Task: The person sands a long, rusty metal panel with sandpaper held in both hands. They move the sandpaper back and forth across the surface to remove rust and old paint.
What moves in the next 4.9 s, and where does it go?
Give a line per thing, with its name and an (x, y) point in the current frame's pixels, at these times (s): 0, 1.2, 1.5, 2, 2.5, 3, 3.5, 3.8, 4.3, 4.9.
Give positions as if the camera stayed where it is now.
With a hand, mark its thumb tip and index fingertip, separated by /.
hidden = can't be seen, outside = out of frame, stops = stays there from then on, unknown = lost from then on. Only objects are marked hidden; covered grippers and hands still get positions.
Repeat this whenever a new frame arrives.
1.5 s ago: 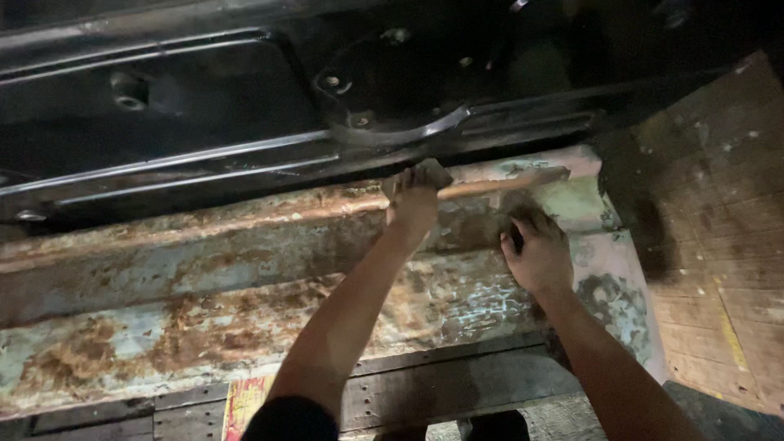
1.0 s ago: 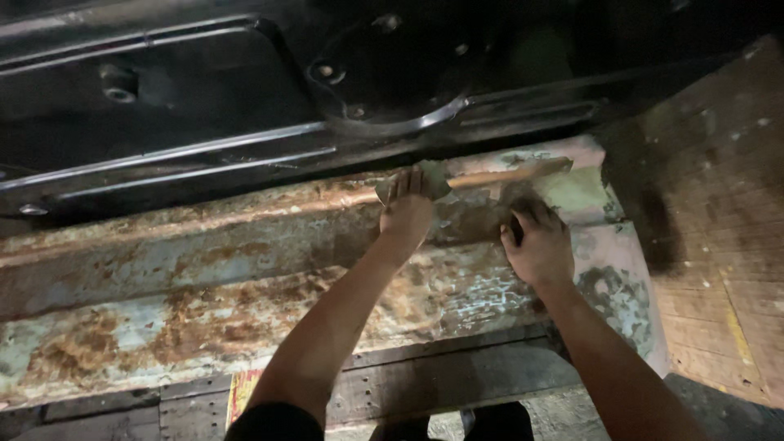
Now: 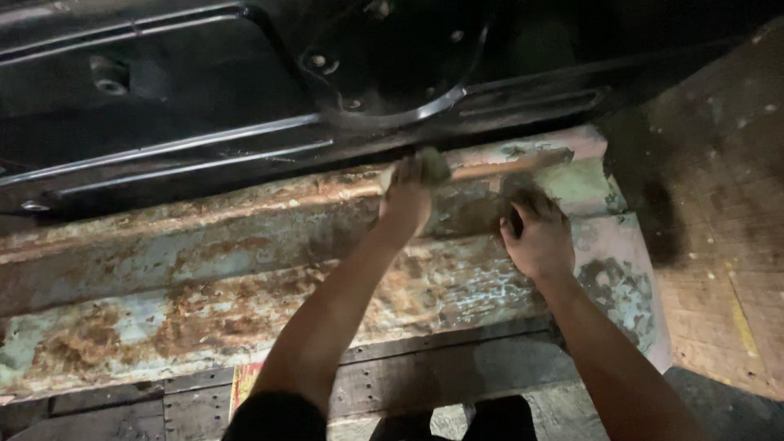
folded grey-green sandpaper: (420, 167) (433, 169) (437, 175) (470, 188) (456, 177) (475, 173) (480, 167) (473, 178) (526, 170) (497, 168)
left hand: (417, 196)/(424, 161) (442, 196)/(433, 161) (443, 192)/(456, 169) (461, 207)/(472, 186) (428, 169)/(440, 160) (386, 199)/(383, 168) (382, 202)/(376, 163) (381, 200)/(375, 167) (380, 195)/(369, 162) (378, 195)/(367, 162)
right hand: (504, 222)/(516, 198) (507, 221)/(520, 199) (506, 224)/(519, 202) (494, 205)/(497, 183) (477, 191)/(482, 172) (492, 192)/(467, 165) (496, 192)/(480, 158) (493, 193)/(461, 181) (553, 205)/(501, 174) (521, 179)/(474, 175)

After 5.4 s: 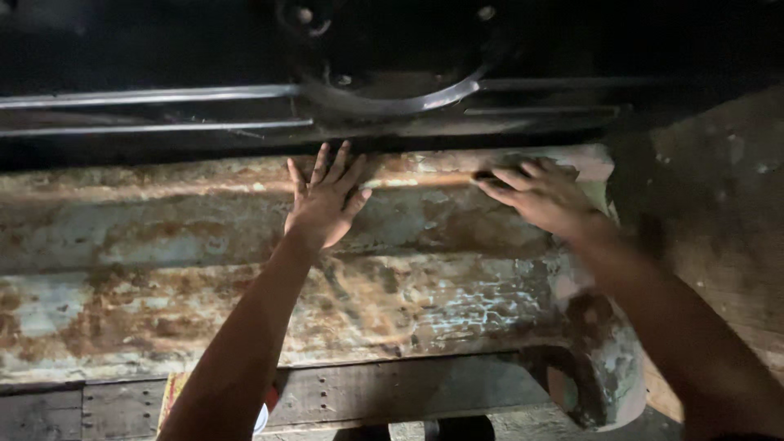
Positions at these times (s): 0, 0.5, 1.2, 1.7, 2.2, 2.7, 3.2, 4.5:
folded grey-green sandpaper: (499, 180) (507, 176) (524, 178) (489, 180) (550, 174) (552, 173) (534, 173) (557, 175)
left hand: (372, 191)/(362, 153) (374, 192)/(362, 150) (403, 194)/(396, 148) (418, 190)/(400, 149) stops
right hand: (538, 197)/(492, 184) (505, 198)/(489, 167) (547, 205)/(520, 187) (511, 194)/(501, 186) (523, 212)/(510, 207) (548, 210)/(531, 186) (541, 200)/(525, 187) (573, 193)/(568, 179)

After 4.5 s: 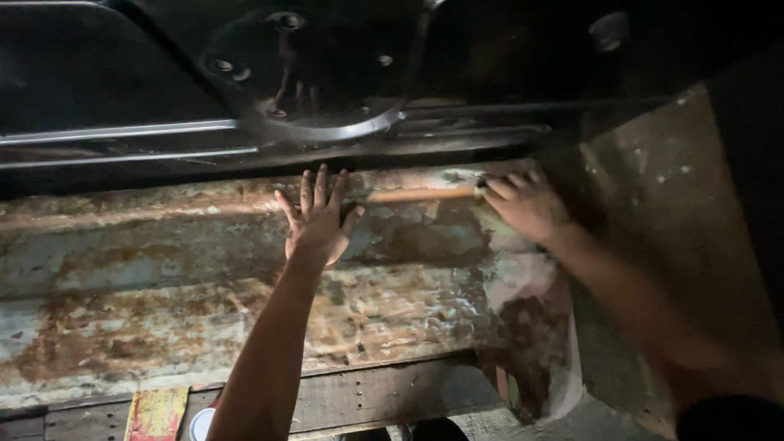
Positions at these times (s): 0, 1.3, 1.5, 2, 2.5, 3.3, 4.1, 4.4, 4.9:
folded grey-green sandpaper: (492, 187) (553, 190) (511, 189) (508, 185) (537, 190) (512, 190) (557, 167) (525, 179) (496, 189)
right hand: (507, 204)/(502, 191) (544, 221)/(531, 201) (505, 226)/(495, 204) (515, 205)/(500, 189) (541, 211)/(516, 193) (516, 202)/(498, 197) (553, 186)/(557, 175) (520, 204)/(516, 186) (501, 209)/(482, 195)

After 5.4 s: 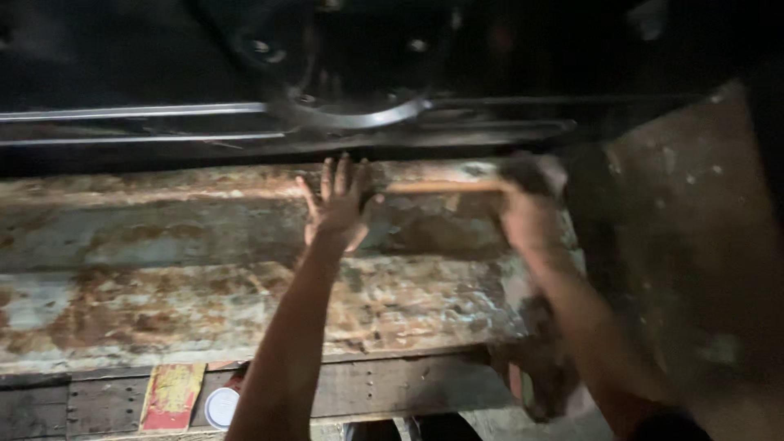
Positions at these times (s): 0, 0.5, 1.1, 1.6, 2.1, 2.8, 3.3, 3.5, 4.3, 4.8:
folded grey-green sandpaper: (522, 172) (502, 163) (432, 185) (423, 164) (342, 170) (460, 157) (466, 170) (367, 191) (440, 198) (421, 197)
left hand: (380, 196)/(363, 159) (365, 200)/(359, 159) (260, 220)/(249, 181) (258, 218)/(247, 183) (255, 221)/(242, 184) (253, 218)/(238, 176) (247, 240)/(237, 203) (239, 245)/(230, 215) (236, 251)/(226, 218) (234, 249)/(223, 211)
right hand: (496, 188)/(483, 172) (470, 191)/(464, 186) (426, 202)/(430, 187) (409, 191)/(423, 167) (331, 186)/(326, 179) (418, 185)/(415, 180) (437, 189)/(434, 170) (382, 216)/(360, 200) (429, 224)/(424, 207) (407, 217)/(409, 211)

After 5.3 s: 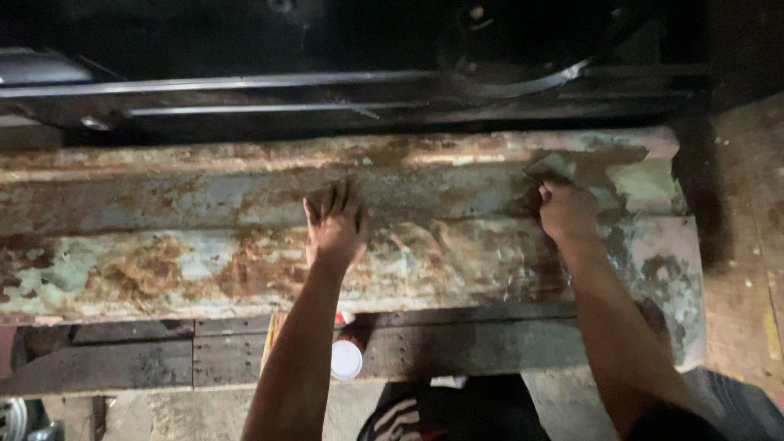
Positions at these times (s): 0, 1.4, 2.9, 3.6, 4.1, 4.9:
folded grey-green sandpaper: (552, 170) (534, 203) (491, 221) (497, 236) (498, 233) (514, 207)
left hand: (367, 208)/(354, 177) (367, 210)/(352, 177) (368, 208)/(352, 177) (367, 208)/(354, 177) (365, 210)/(355, 177) (356, 232)/(347, 201)
right hand: (540, 204)/(526, 188) (523, 220)/(529, 223) (494, 235)/(490, 235) (489, 267)/(495, 253) (485, 262)/(492, 237) (494, 226)/(497, 209)

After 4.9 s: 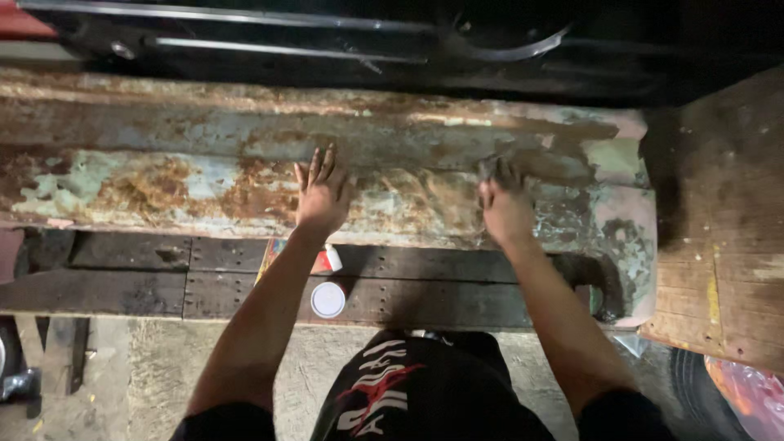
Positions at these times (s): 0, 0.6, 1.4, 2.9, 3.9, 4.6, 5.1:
folded grey-green sandpaper: (497, 173) (470, 181) (485, 209) (469, 218) (477, 215) (481, 180) (482, 179)
right hand: (477, 188)/(482, 175) (459, 197)/(464, 173) (471, 226)/(481, 201) (461, 231)/(469, 199) (464, 234)/(471, 206) (470, 195)/(472, 172) (469, 192)/(479, 168)

